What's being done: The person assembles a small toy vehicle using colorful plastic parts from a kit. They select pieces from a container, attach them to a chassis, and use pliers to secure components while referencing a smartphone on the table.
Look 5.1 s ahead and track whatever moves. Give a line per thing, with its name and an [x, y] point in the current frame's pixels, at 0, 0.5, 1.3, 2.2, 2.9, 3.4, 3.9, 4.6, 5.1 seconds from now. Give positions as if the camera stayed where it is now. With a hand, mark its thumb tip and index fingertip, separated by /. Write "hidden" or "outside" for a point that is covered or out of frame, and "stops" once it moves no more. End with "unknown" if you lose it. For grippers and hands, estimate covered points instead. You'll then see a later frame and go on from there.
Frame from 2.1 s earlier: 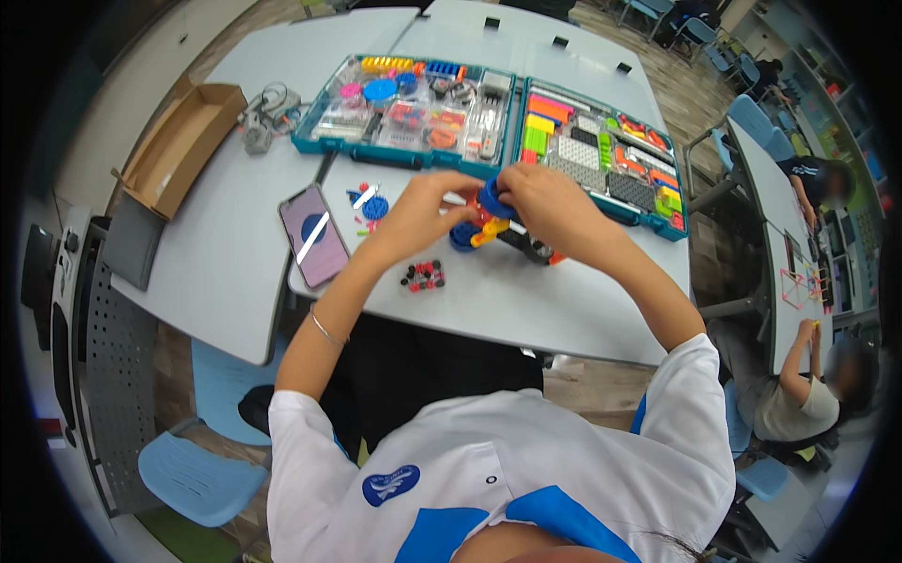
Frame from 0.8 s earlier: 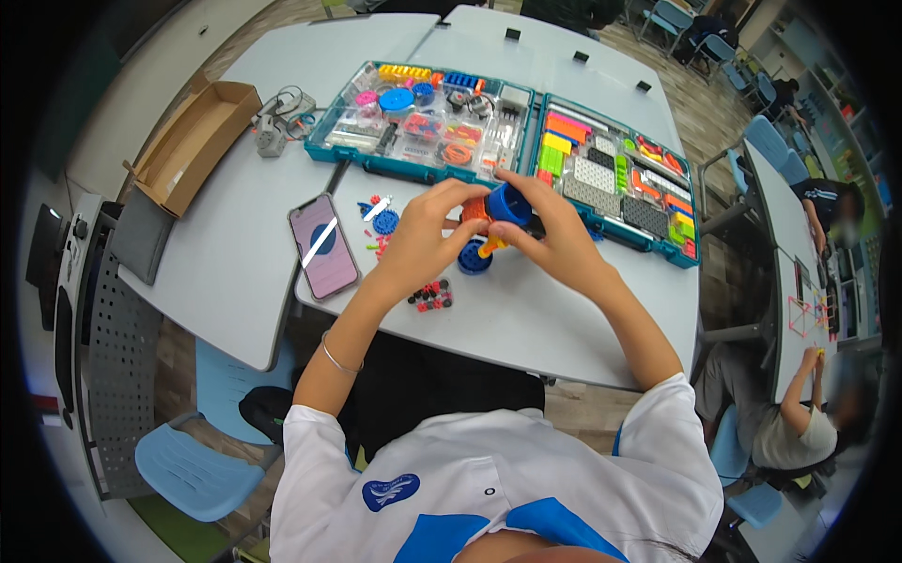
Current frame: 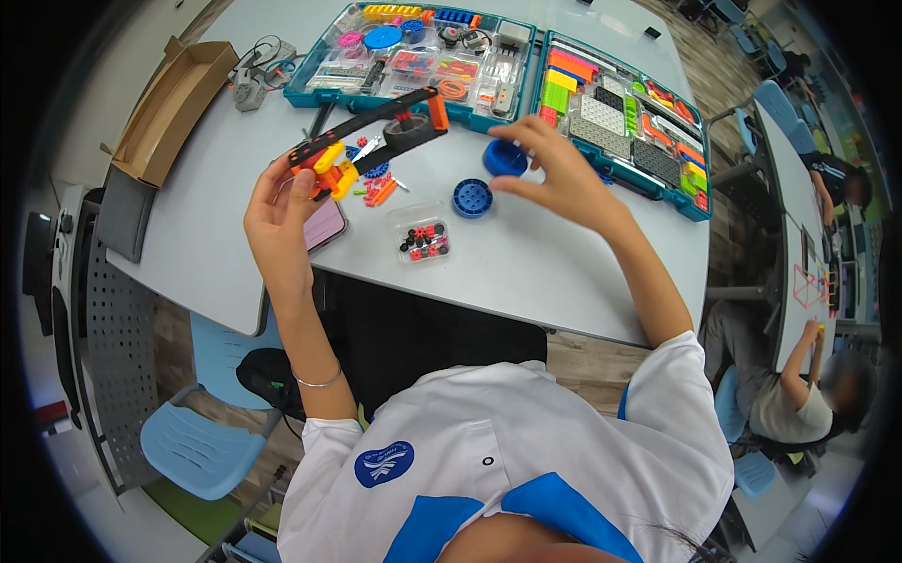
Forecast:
toy chassis with black wheel: [369, 144] [335, 168] [301, 202] [423, 197] [480, 207] [480, 215] [468, 175] [479, 161] [466, 179]
blue plastic cup piece: [505, 158] [475, 194] [380, 18] hidden hidden hidden hidden hidden hidden
blue perforated round hub: [472, 198] [470, 201] [380, 23] hidden hidden hidden hidden hidden hidden
black perforated beam: [364, 124] [324, 151] [288, 193] [401, 177] [478, 182] [480, 186] [495, 160] [508, 150] [492, 159]
yellow bent connector: [328, 158] [296, 190] [265, 236] [402, 192] [475, 202] [437, 177] [471, 133] [491, 123] [464, 135]
red block with metal shaft: hidden hidden hidden [380, 204] [460, 190] hidden hidden hidden hidden
left hand: [309, 168]/[295, 153] [277, 204]/[272, 189] [246, 249]/[249, 232] [366, 202]/[369, 183] [462, 193]/[444, 172] [464, 183]/[421, 155] [482, 182]/[472, 166] [471, 167]/[472, 152] [418, 143]/[466, 144]
right hand: [493, 189]/[496, 139] [473, 226]/[461, 169] [372, 39]/[372, 10] [451, 236]/[423, 161] [492, 207]/[485, 178] [524, 215]/[536, 220] [500, 229]/[521, 214] [496, 237]/[499, 206] [498, 234]/[495, 210]

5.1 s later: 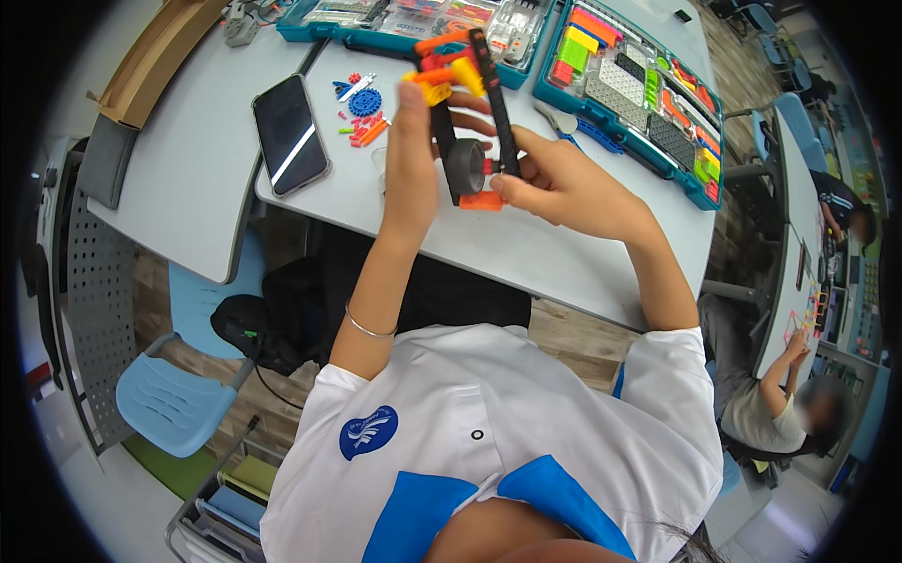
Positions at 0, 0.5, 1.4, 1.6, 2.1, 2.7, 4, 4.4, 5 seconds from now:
toy chassis with black wheel: [465, 124] [513, 140] [518, 145] [513, 147] [517, 139] [547, 187] [538, 188] [519, 158] [519, 158]
black perforated beam: [498, 106] [542, 141] [545, 127] [543, 128] [543, 114] [580, 168] [591, 115] [571, 133] [625, 108]
orange axle rod: hidden hidden hidden hidden hidden [526, 153] [556, 96] [518, 104] [369, 109]
yellow bent connector: [468, 76] [521, 122] [527, 123] [527, 123] [525, 128] [559, 148] [581, 69] [548, 92] [608, 69]
red block with metal shaft: hidden hidden hidden hidden hidden hidden [554, 63] [526, 82] [595, 49]
left hand: [414, 77]/[469, 86] [483, 63]/[522, 96] [479, 81]/[512, 90] [477, 83]/[515, 95] [478, 83]/[512, 85] [515, 100]/[532, 112] [496, 106]/[494, 94] [530, 110]/[525, 104] [369, 104]/[396, 100]
right hand: [495, 188]/[493, 163] [521, 141]/[517, 102] [524, 131]/[528, 69] [519, 135]/[520, 87] [531, 131]/[540, 67] [574, 136]/[555, 171] [588, 72]/[543, 103] [556, 84]/[532, 128] [619, 65]/[591, 95]

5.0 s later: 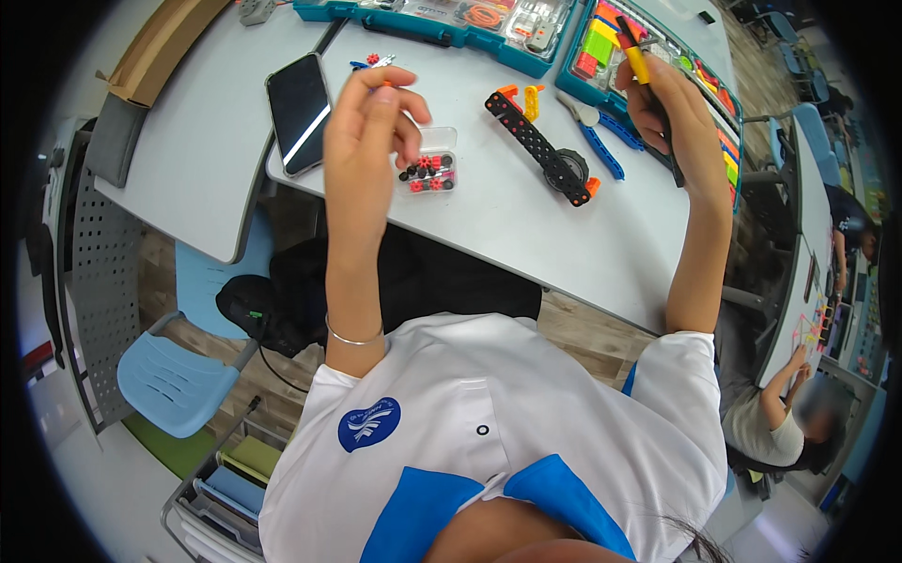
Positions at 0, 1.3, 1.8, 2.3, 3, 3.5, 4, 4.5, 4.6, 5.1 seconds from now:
black perforated beam: [653, 104] [587, 105] [586, 109] [584, 113] [547, 120] [565, 121] [554, 126] stops
orange axle rod: [389, 87] [378, 92] [395, 136] [425, 175] [430, 176] [434, 178] [433, 178] [437, 168] [415, 127] [385, 106]
yellow bent connector: [637, 63] [560, 119] [559, 124] [560, 130] [515, 146] [529, 146] [522, 152] stops
left hand: [390, 82]/[417, 80] [376, 105]/[375, 90] [392, 148]/[390, 138] [415, 180]/[414, 169] [491, 177]/[493, 146] [389, 137]/[388, 126] [424, 179]/[415, 177] [420, 173]/[419, 166] [394, 144]/[392, 135] [376, 108]/[367, 100]
right hand: [649, 60]/[618, 88] [576, 113]/[581, 109] [574, 118]/[581, 110] [576, 125]/[585, 111] [536, 144]/[538, 115] [549, 144]/[558, 112] [541, 146]/[549, 114] [543, 146]/[547, 110] [544, 145]/[547, 110] [535, 147]/[541, 119]

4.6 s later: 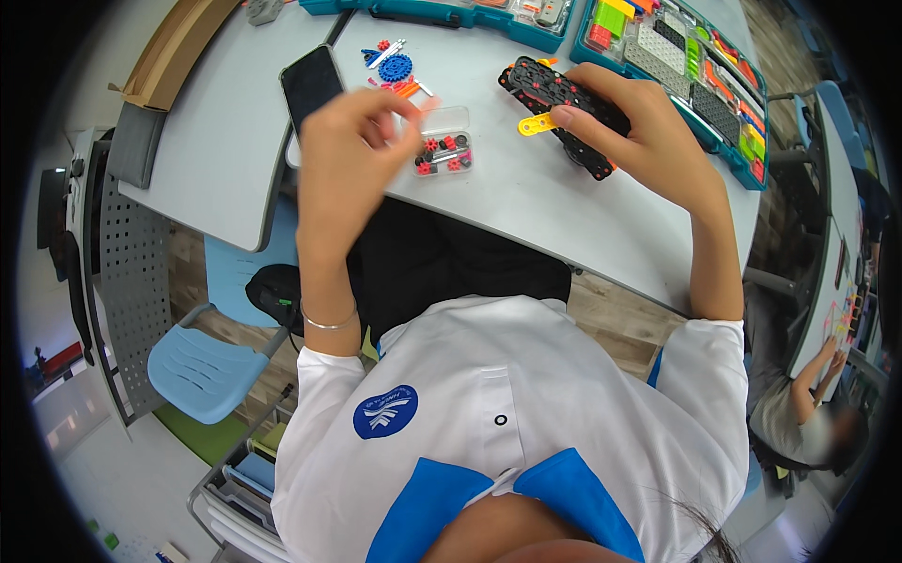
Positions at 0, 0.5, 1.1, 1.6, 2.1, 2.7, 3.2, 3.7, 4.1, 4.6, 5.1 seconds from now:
black perforated beam: [568, 97] [563, 99] [539, 81] [597, 29] [597, 103] [520, 89] [516, 93] [645, 77] [619, 81] [497, 120] [464, 116]
orange axle rod: [427, 107] [398, 91] [407, 100] stops
yellow bent connector: [537, 124] [530, 126] [514, 109] [484, 93] [534, 163] hidden hidden [518, 125] stops
red block with metal shaft: hidden hidden [518, 80] [579, 27] [556, 48] [505, 92] [491, 103] [537, 169] [529, 150] stops
small red connector pin: hidden hidden hidden hidden hidden hidden hidden [622, 41] [596, 49] hidden hidden
left hand: [408, 125]/[406, 117] [390, 93]/[380, 86] [529, 100]/[536, 117] [477, 87]/[486, 121] [531, 169]/[514, 164] [533, 100]/[525, 114] [516, 101]/[516, 128] [547, 184]/[527, 165] [545, 174]/[527, 135] [502, 135]/[519, 141] [462, 129]/[466, 116]
right hand: [558, 116]/[560, 82] [549, 119]/[555, 91] [533, 106]/[544, 77] [603, 49]/[582, 60] [590, 51]/[538, 101] [535, 127]/[539, 131] [527, 135]/[536, 138] [651, 31]/[608, 69] [624, 32]/[562, 68] [511, 152]/[502, 108] [512, 151]/[494, 98]

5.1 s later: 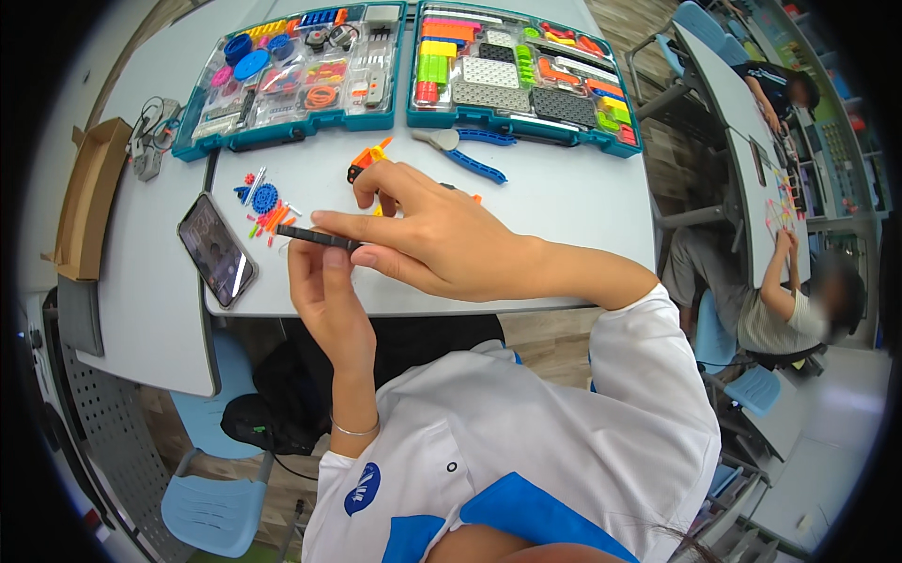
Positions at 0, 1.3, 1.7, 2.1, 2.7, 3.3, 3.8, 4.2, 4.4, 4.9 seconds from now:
black perforated beam: [318, 238] [349, 239] [344, 231] [348, 220] [336, 233] [335, 221] [326, 206] [325, 196] [226, 227] [268, 252]
blue-handled gray pliers: [462, 148] [432, 192] [414, 194] [417, 194] [415, 193] [416, 201] [403, 211] [410, 209] [431, 199] [420, 217]
left hand: [324, 248]/[325, 232] [334, 229]/[364, 198] [330, 223]/[343, 186] [338, 224]/[347, 188] [325, 225]/[360, 207] [330, 227]/[353, 204] [330, 232]/[343, 206] [308, 227]/[329, 210] [236, 246]/[253, 224] [294, 244]/[296, 228]
right hand: [363, 256]/[334, 215] [481, 208]/[459, 153] [467, 221]/[435, 159] [472, 226]/[437, 158] [469, 227]/[437, 159] [470, 235]/[436, 167] [442, 230]/[416, 171] [446, 246]/[426, 190] [454, 237]/[448, 183] [447, 252]/[441, 202]

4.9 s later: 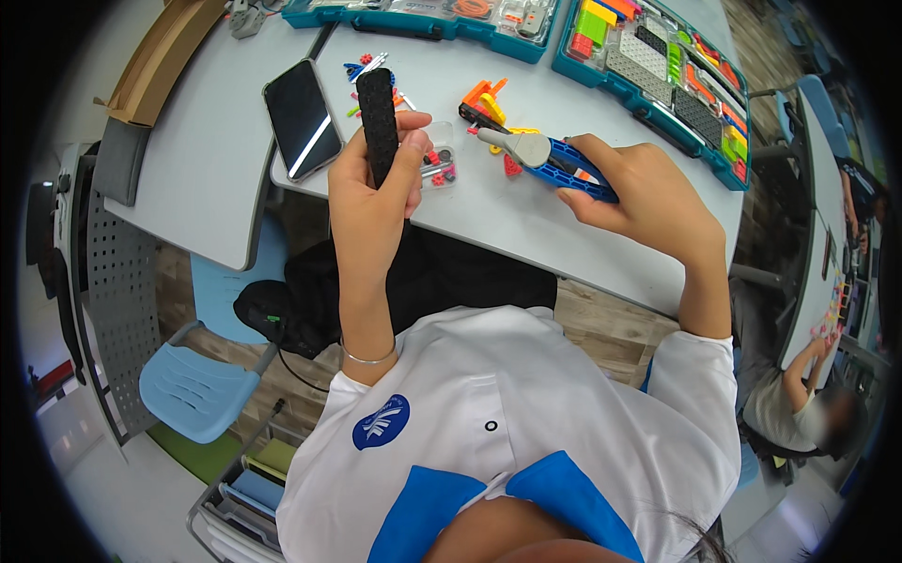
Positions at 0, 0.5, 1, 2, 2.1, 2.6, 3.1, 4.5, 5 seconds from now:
black perforated beam: [378, 129] [365, 152] outside [440, 27] [444, 65] [466, 66] [437, 35] [425, 19] [434, 17]
blue-handled gray pliers: [548, 158] [514, 188] [564, 145] [628, 74] [619, 73] [607, 79] [590, 83] [542, 78] [534, 80]
clear box of red and yellow pins: hidden hidden outside [447, 43] [443, 74] [455, 81] [456, 70] [452, 74] [447, 71]
small red connector pin: [472, 131] [428, 170] [474, 112] [565, 17] [551, 17] [540, 28] [525, 43] [482, 73] hidden
left hand: [414, 130]/[418, 116] [406, 155]/[428, 156] outside [431, 51]/[442, 15] [432, 80]/[443, 47] [445, 90]/[453, 59] [457, 78]/[447, 51] [441, 39]/[444, 47] [453, 43]/[450, 44]
right hand: [563, 202]/[572, 152] [535, 228]/[540, 169] [583, 195]/[597, 138] [632, 112]/[637, 82] [625, 112]/[630, 83] [613, 117]/[618, 88] [597, 118]/[605, 94] [558, 105]/[564, 61] [558, 105]/[547, 52]

